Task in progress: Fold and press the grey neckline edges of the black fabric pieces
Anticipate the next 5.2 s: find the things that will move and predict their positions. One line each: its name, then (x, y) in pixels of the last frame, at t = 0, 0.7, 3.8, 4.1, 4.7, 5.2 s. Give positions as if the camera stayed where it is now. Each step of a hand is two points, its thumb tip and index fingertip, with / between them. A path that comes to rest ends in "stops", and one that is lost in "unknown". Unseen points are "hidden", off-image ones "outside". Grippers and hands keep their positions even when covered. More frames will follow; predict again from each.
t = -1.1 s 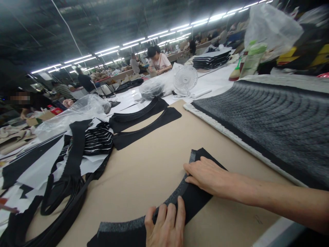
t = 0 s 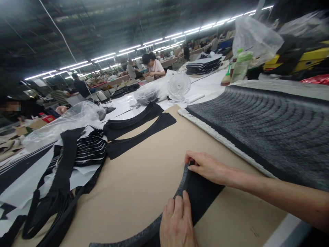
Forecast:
black fabric piece with grey neckline edge: (172, 223) (174, 220) hidden outside (172, 244) (172, 242)

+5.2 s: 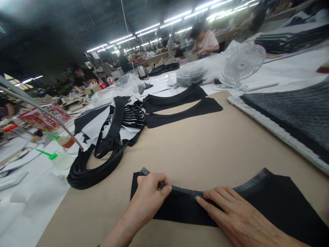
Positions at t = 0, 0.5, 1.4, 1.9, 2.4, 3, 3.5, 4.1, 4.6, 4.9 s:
left hand: (171, 186)/(170, 194) (179, 190)/(172, 197) (175, 188)/(169, 194) (171, 187)/(167, 192) (171, 189)/(170, 195) (170, 189)/(170, 193) (170, 188)/(170, 192) (156, 184)/(157, 182) (155, 182)/(156, 179) (155, 182)/(156, 179)
right hand: (220, 210)/(196, 201) (218, 211)/(199, 202) (216, 211)/(199, 202) (216, 208)/(198, 200) (215, 208)/(197, 199) (216, 208)/(197, 200) (200, 207)/(182, 199) (197, 208)/(178, 197) (198, 207)/(178, 194) (198, 206)/(177, 193)

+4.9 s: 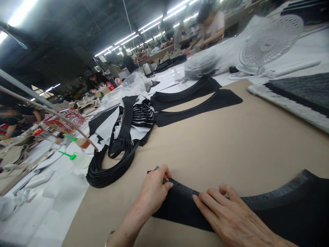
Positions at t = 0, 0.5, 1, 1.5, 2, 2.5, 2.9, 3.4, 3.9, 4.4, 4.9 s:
black fabric piece with grey neckline edge: (234, 217) (235, 219) (227, 216) (227, 217) (227, 217) (226, 215) (228, 216) (231, 214) (224, 208) (216, 211) (214, 208)
left hand: (170, 185)/(170, 181) (169, 183)/(167, 176) (158, 177)/(160, 173) (158, 176)/(160, 171) (158, 176)/(158, 171) (156, 174)/(157, 170) (152, 182)/(162, 175) (151, 212)/(163, 196) (149, 215)/(159, 197) (146, 202)/(155, 191) (151, 199)/(159, 189)
right hand: (222, 214)/(195, 198) (204, 208)/(187, 199) (189, 204)/(176, 193) (197, 206)/(177, 194) (197, 206)/(176, 198) (191, 206)/(170, 196) (190, 205)/(174, 191) (188, 208)/(179, 205) (169, 191)/(165, 185) (164, 187)/(163, 184) (168, 187)/(165, 186)

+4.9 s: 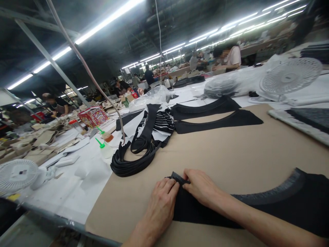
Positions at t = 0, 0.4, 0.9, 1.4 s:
black fabric piece with grey neckline edge: (238, 211) (236, 208) (234, 207) (234, 205)
left hand: (174, 193)/(182, 185) (175, 180)/(183, 176) (176, 177)/(182, 179) (178, 175)/(184, 178)
right hand: (190, 186)/(187, 185) (186, 184)/(184, 183) (188, 183)/(183, 181) (189, 179)/(185, 179)

